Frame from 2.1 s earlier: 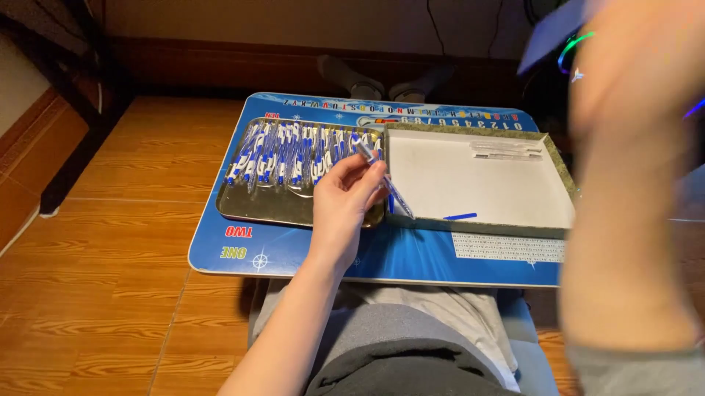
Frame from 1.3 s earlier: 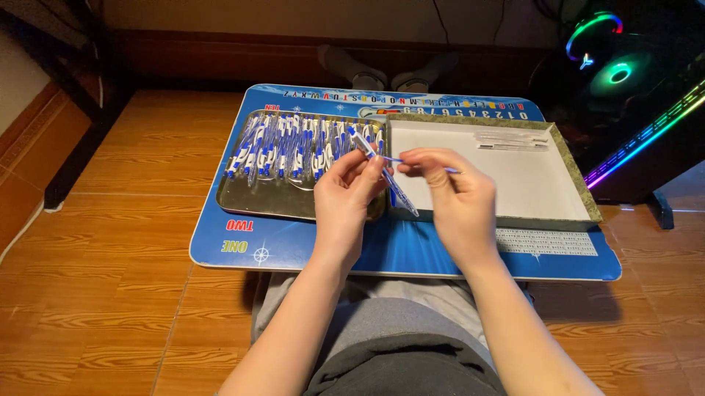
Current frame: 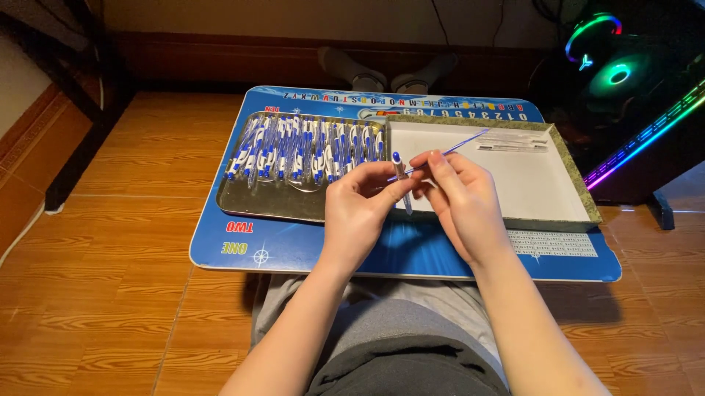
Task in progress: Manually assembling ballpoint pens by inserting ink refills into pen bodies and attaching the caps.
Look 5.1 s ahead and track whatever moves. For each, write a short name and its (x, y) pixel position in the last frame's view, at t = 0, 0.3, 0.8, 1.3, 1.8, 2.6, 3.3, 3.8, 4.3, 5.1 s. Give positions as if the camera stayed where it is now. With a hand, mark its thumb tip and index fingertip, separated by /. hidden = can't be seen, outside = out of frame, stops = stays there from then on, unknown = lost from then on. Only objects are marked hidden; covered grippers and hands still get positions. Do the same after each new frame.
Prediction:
blue ink refill: (446, 152) (453, 138) (495, 129) (416, 180) (418, 182) (417, 180) (473, 128) (550, 58) (525, 108) (508, 143)
clear pen body with white clip: (402, 181) (404, 174) (399, 175) (387, 191) (384, 193) (384, 193) (378, 156) (481, 68) (514, 66) (499, 150)
blue pen plunger: (397, 157) (414, 154) (450, 150) (406, 200) hidden hidden (413, 209) stops
blue ink refill: hidden hidden hidden hidden hidden hidden hidden (408, 147) (398, 128) (399, 130)
left hand: (414, 183)/(398, 167) (413, 183)/(399, 167) (404, 183)/(405, 173) (391, 177)/(395, 169) (390, 178)/(394, 171) (389, 178)/(393, 172) (347, 158)/(342, 149) (383, 173)/(394, 164) (372, 168)/(381, 161) (372, 168)/(381, 164)
right hand: (435, 153)/(415, 163) (438, 157)/(421, 144) (458, 128)/(448, 128) (413, 208)/(407, 195) (414, 202)/(408, 197) (409, 201)/(410, 195) (410, 187)/(403, 156) (471, 65)/(467, 74) (515, 53)/(519, 59) (504, 153)/(507, 149)

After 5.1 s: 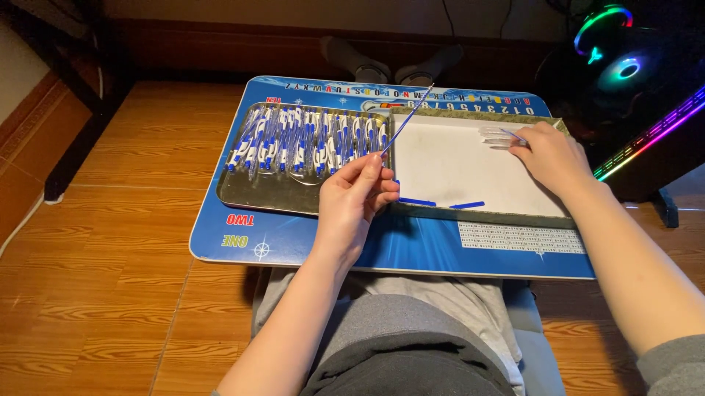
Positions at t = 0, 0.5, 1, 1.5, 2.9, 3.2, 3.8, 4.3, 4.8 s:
blue ink refill: (515, 136) (532, 124) (474, 65) (414, 117) (427, 111) (492, 127) (533, 180) (542, 189) (463, 169)
clear pen body with white clip: (507, 143) (522, 146) stops
blue ink refill: (405, 121) (408, 121) (424, 146) (428, 150) (396, 134) (476, 149) (530, 202) (530, 212) hidden
left hand: (377, 160)/(386, 157) (380, 160)/(389, 158) (403, 176)/(405, 177) (418, 189)/(419, 190) (396, 171)/(402, 172) (399, 177)/(403, 171) (388, 177)/(402, 174) (386, 178)/(400, 173) (382, 177)/(397, 173)
right hand: (511, 147)/(514, 143) (503, 139)/(503, 135) (429, 82)/(419, 85) (393, 132)/(396, 140) (397, 124)/(379, 119) (468, 144)/(466, 134) (532, 204)/(531, 209) (534, 212)/(539, 219) (454, 198)/(459, 186)

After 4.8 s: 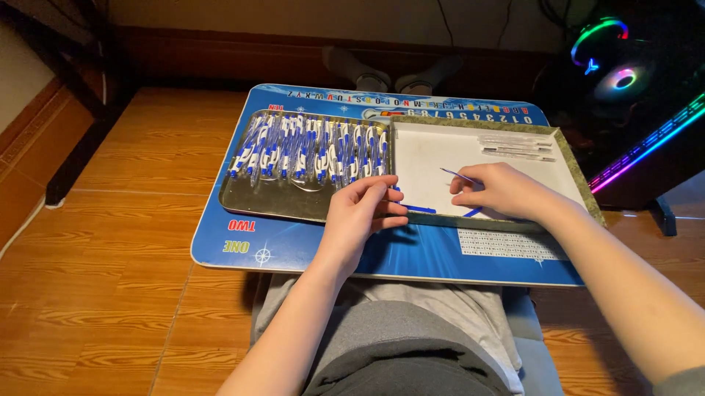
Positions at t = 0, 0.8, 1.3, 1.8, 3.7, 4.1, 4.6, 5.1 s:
blue ink refill: (462, 176) (468, 187) (433, 175) (439, 180) hidden hidden hidden hidden
blue pen plunger: (473, 212) (467, 206) (420, 203) stops
clear pen body with white clip: hidden hidden hidden hidden hidden hidden (247, 146) (278, 118)
blue and white ballpoint pen: hidden hidden hidden hidden (297, 175) (273, 190) stops
left hand: (382, 184)/(396, 180) (382, 185)/(397, 180) (313, 164)/(316, 156) (295, 179)/(284, 166) (289, 168)/(272, 154) (265, 159)/(248, 149) (240, 167)/(243, 157) (259, 118)/(257, 98)
right hand: (452, 205)/(457, 193) (464, 211)/(469, 206) (425, 204)/(423, 203) (424, 204)/(419, 208) unknown

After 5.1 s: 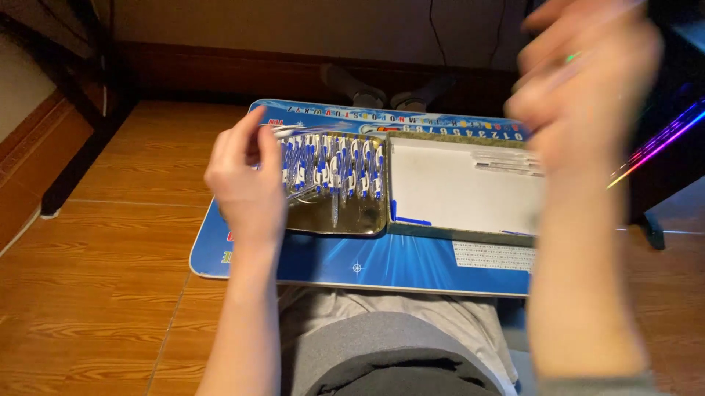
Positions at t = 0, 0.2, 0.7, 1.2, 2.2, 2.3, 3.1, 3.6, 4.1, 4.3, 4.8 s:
blue ink refill: hidden hidden hidden (427, 172) (439, 152) (480, 121) (402, 179) (411, 171) (405, 174) (402, 175) (448, 135)
clear pen body with white clip: (281, 131) (363, 161) (367, 178) (377, 183) (401, 179) (410, 184) (382, 188) (379, 213) (363, 196) (369, 186) (427, 139)
blue pen plunger: hidden hidden hidden hidden (411, 167) (431, 158) (396, 199) stops
left hand: (262, 130)/(261, 112) (334, 133)/(333, 113) (355, 152)/(357, 144) (369, 161)/(367, 154) (409, 188)/(403, 178) (411, 193)/(411, 187) (384, 181)/(394, 183) (388, 184)/(398, 181) (343, 164)/(351, 152) (336, 164)/(341, 153) (379, 177)/(381, 173)
right hand: outside/(590, 23) (390, 161)/(383, 176) (391, 165)/(393, 195) (392, 159)/(376, 170) (420, 155)/(406, 155) (453, 139)/(433, 139) (405, 190)/(398, 195) (414, 179)/(404, 185) (403, 181)/(385, 184) (401, 186)/(389, 163) (419, 149)/(414, 138)

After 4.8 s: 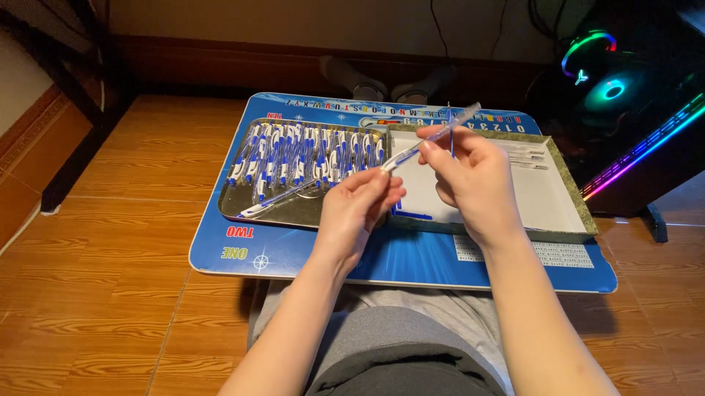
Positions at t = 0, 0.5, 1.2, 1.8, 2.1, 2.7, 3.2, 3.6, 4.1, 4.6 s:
blue ink refill: (452, 132) (584, 18) (504, 147) (521, 149) (448, 128) (408, 131) (402, 143) (397, 146) (403, 145) (443, 109)
clear pen body with white clip: (431, 137) (514, 55) (498, 149) (503, 150) stops
blue ink refill: hidden (413, 143) (386, 131) (391, 131) (404, 139) (385, 131) (380, 134) (379, 135) (377, 134) (423, 145)
left hand: (381, 174)/(383, 170) (388, 184)/(397, 180) (369, 174)/(379, 170) (371, 174)/(381, 171) (377, 175)/(389, 174) (370, 176)/(382, 173) (366, 175)/(379, 173) (366, 175)/(378, 174) (365, 175)/(375, 172) (398, 189)/(402, 182)
right hand: (422, 146)/(416, 135) (543, 18)/(537, 26) (492, 152)/(492, 142) (515, 158)/(516, 146) (440, 135)/(428, 125) (400, 141)/(400, 153) (394, 157)/(393, 160) (387, 157)/(386, 156) (393, 152)/(390, 147) (424, 126)/(417, 120)

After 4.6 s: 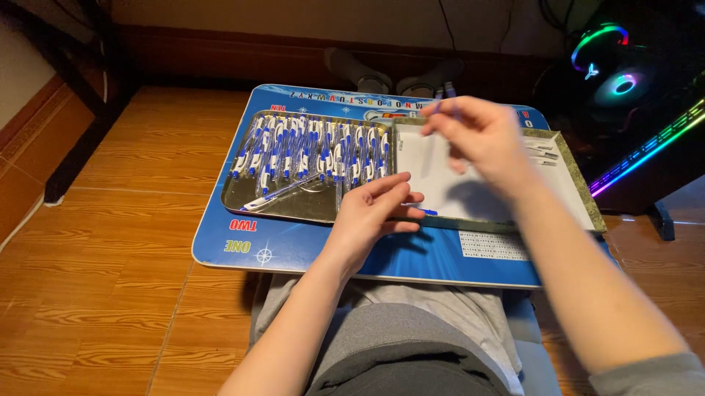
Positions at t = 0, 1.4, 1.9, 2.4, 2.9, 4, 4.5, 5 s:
blue ink refill: (452, 101) (478, 161) (412, 142) (405, 123) (407, 123) hidden (602, 37) (465, 154)
blue ink refill: (432, 137) (543, 224) stops
small metal spring: (401, 145) (401, 145) (420, 155) hidden hidden (417, 139) stops
blue and white ballpoint pen: hidden hidden hidden hidden hidden (263, 154) (273, 144) (398, 164)
left hand: (403, 183)/(408, 176) (406, 200)/(415, 196) (397, 198)/(408, 194) (395, 198)/(407, 194) (394, 197)/(408, 194) (283, 172)/(283, 159) (277, 148)/(278, 134) (401, 168)/(394, 139)
right hand: (431, 119)/(424, 112) (462, 172)/(468, 178) (426, 156)/(424, 156) (417, 133)/(415, 134) (411, 134)/(419, 140) outside/(630, 58) (556, 50)/(521, 100) (448, 142)/(420, 158)

